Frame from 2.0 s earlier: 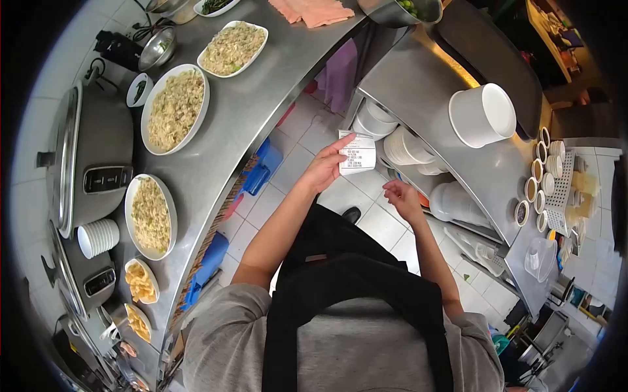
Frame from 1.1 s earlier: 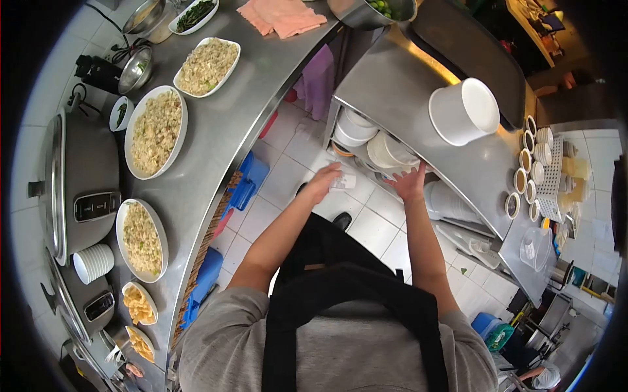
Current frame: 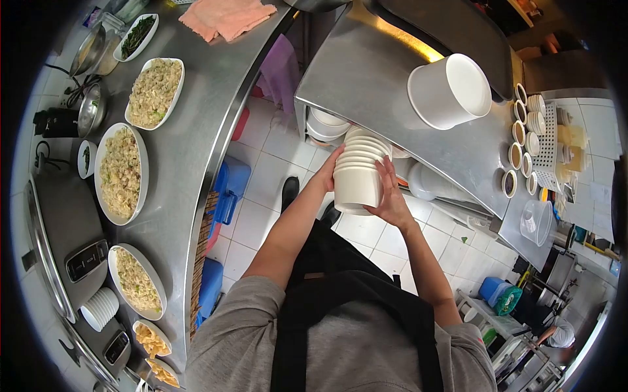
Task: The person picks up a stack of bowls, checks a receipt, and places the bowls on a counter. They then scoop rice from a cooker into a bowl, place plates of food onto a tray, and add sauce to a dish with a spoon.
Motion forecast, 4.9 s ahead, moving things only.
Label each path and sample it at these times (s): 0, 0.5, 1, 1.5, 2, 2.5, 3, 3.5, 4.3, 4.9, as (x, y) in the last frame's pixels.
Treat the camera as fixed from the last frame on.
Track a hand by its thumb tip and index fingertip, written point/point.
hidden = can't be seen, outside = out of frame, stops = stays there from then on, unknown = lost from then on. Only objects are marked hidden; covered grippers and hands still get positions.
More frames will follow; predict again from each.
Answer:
paper receipt: hidden hidden hidden hidden (367, 144) (394, 188) (447, 269) (471, 316) outside outside
short stack of cream paper bowls: (357, 186) (362, 189) (362, 196) (376, 201) (459, 177) (470, 114) (435, 235) (475, 312) outside outside
white paper tub: (449, 91) (449, 91) (449, 91) (449, 91) (449, 91) (449, 91) (424, 161) (500, 268) outside outside
clear plastic container: (536, 222) (536, 222) (536, 222) (536, 222) (536, 222) (536, 222) (536, 222) (491, 372) outside hidden
left hand: (342, 143)/(360, 156) (342, 141)/(359, 158) (351, 139)/(361, 152) (355, 134)/(365, 150) (352, 122)/(359, 139) (387, 147)/(408, 174) (437, 199)/(441, 203) (488, 294)/(484, 296) (424, 385)/(418, 384) outside
right hand: (367, 207)/(378, 161) (374, 209)/(381, 164) (373, 217)/(381, 172) (384, 225)/(399, 180) (479, 214)/(476, 176) (484, 112)/(459, 95) (529, 223)/(541, 232) (485, 373)/(479, 376) outside outside

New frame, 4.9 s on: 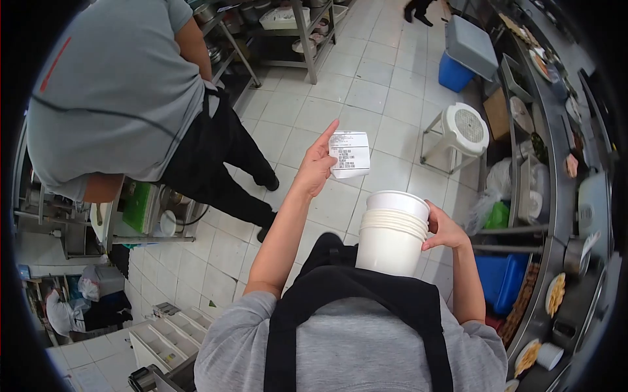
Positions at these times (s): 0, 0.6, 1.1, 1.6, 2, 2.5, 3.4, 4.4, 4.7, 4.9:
paper receipt: (350, 154) (370, 19) outside outside outside outside outside hidden hidden hidden
short stack of cream paper bowls: (391, 242) (408, 56) (413, 3) outside outside outside outside hidden hidden hidden
white paper tub: (397, 202) (412, 38) outside outside outside outside outside hidden hidden hidden
left hand: (336, 165)/(339, 127) (362, 23)/(366, 12) outside outside outside outside outside outside outside outside/(415, 1)
right hand: (421, 251)/(411, 209) (429, 57)/(424, 54) (426, 4)/(424, 7) outside outside outside outside outside outside outside

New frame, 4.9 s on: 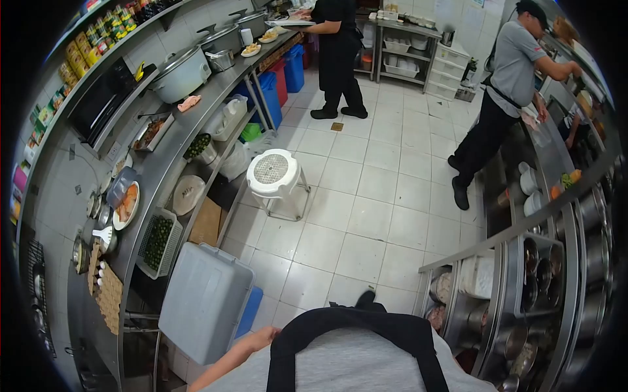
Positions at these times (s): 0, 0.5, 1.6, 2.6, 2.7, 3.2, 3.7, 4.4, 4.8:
pink pen: hidden hidden hidden hidden hidden hidden hidden (402, 34) (384, 29)
left hand: (285, 341)/(289, 337) (319, 246)/(319, 247) (405, 85)/(405, 87) (406, 65)/(405, 65) (407, 66)/(405, 65) (409, 63)/(409, 64) (409, 60)/(409, 60) (409, 65)/(408, 65) (406, 56)/(403, 57)
right hand: (415, 288)/(414, 286) (472, 96)/(473, 95) (415, 65)/(413, 64) (414, 67)/(412, 63) (413, 67)/(411, 62) (402, 73)/(400, 77) (403, 69)/(401, 72) (410, 35)/(408, 35) (387, 31)/(386, 30)

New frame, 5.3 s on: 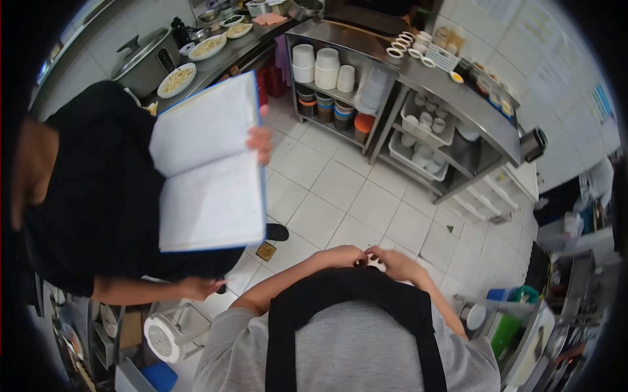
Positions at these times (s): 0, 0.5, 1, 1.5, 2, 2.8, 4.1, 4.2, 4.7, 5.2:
white dish of fried crackers: (144, 118) (144, 118) (144, 118) (144, 118) (144, 118) (141, 119) (145, 120) (143, 118) (150, 98) (252, 49)
white dish of fried crackers: (110, 171) (110, 171) (110, 171) (110, 171) (110, 171) (110, 171) (111, 172) (112, 168) (122, 135) (188, 63)
left hand: (362, 275)/(363, 270) (330, 165)/(332, 160) (294, 98)/(295, 105) (204, 97)/(201, 98) (152, 122)/(146, 136) (144, 126)/(138, 140) (109, 183)/(106, 185) (110, 181)/(106, 183) (118, 144)/(114, 147) (176, 75)/(174, 75)
right hand: (371, 270)/(370, 257) (370, 151)/(363, 147) (331, 86)/(334, 88) (265, 56)/(264, 58) (189, 78)/(186, 80) (150, 108)/(152, 101) (156, 116)/(161, 107) (154, 115)/(157, 106) (163, 91)/(164, 86) (269, 53)/(268, 49)

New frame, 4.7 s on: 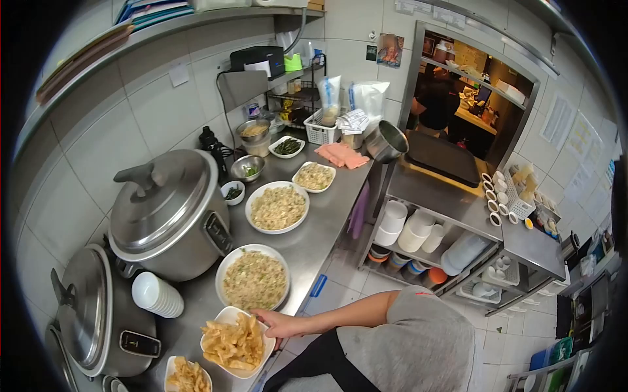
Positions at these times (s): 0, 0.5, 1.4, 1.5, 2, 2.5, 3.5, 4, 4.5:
white dish of fried crackers: (237, 342) (391, 254) (449, 156) (448, 146) (432, 139) stops
white dish of fried crackers: (187, 376) (293, 276) (427, 172) (433, 167) (432, 153) stops
white dish of green vegetables: (286, 147) (286, 147) (286, 147) (286, 147) (286, 147) (286, 147) (300, 145) (422, 151) (456, 153)
left hand: outside/(175, 387) (286, 308)/(266, 293) (412, 172)/(413, 164) (421, 166)/(421, 159) (421, 153)/(420, 147) (421, 159)/(418, 161) (344, 195)/(338, 192) (395, 186)/(386, 179) (402, 195)/(391, 189)
right hand: (267, 336)/(249, 312) (416, 260)/(405, 245) (458, 169)/(455, 164) (457, 158)/(454, 155) (440, 148)/(438, 145) (459, 125)/(450, 126) (316, 142)/(316, 139) (440, 146)/(432, 144) (463, 157)/(462, 157)

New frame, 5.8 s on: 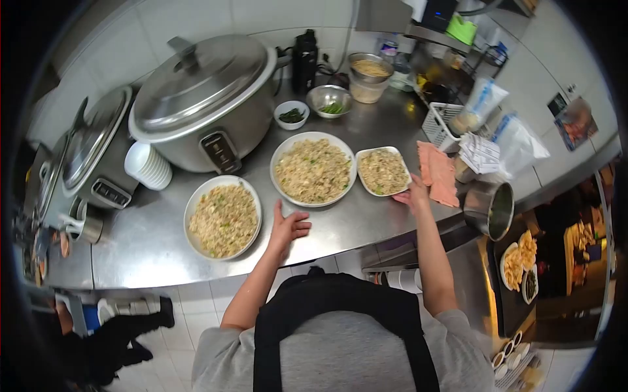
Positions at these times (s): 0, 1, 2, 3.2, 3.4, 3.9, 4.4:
white rice spoon: (72, 221) (72, 221) (72, 221) (70, 224) (68, 227) (149, 249) (215, 197)
left hand: (296, 213)/(282, 203) (325, 203)/(316, 196) (262, 288)/(252, 278) (71, 228)/(68, 226) (57, 232)/(56, 234) (186, 275)/(184, 267) (175, 255)/(171, 244)
right hand: (409, 180)/(408, 174) (415, 210)/(419, 203) (431, 195)/(430, 193) (271, 199)/(280, 181) (254, 207)/(259, 188) (202, 238)/(200, 232) (251, 203)/(252, 198)

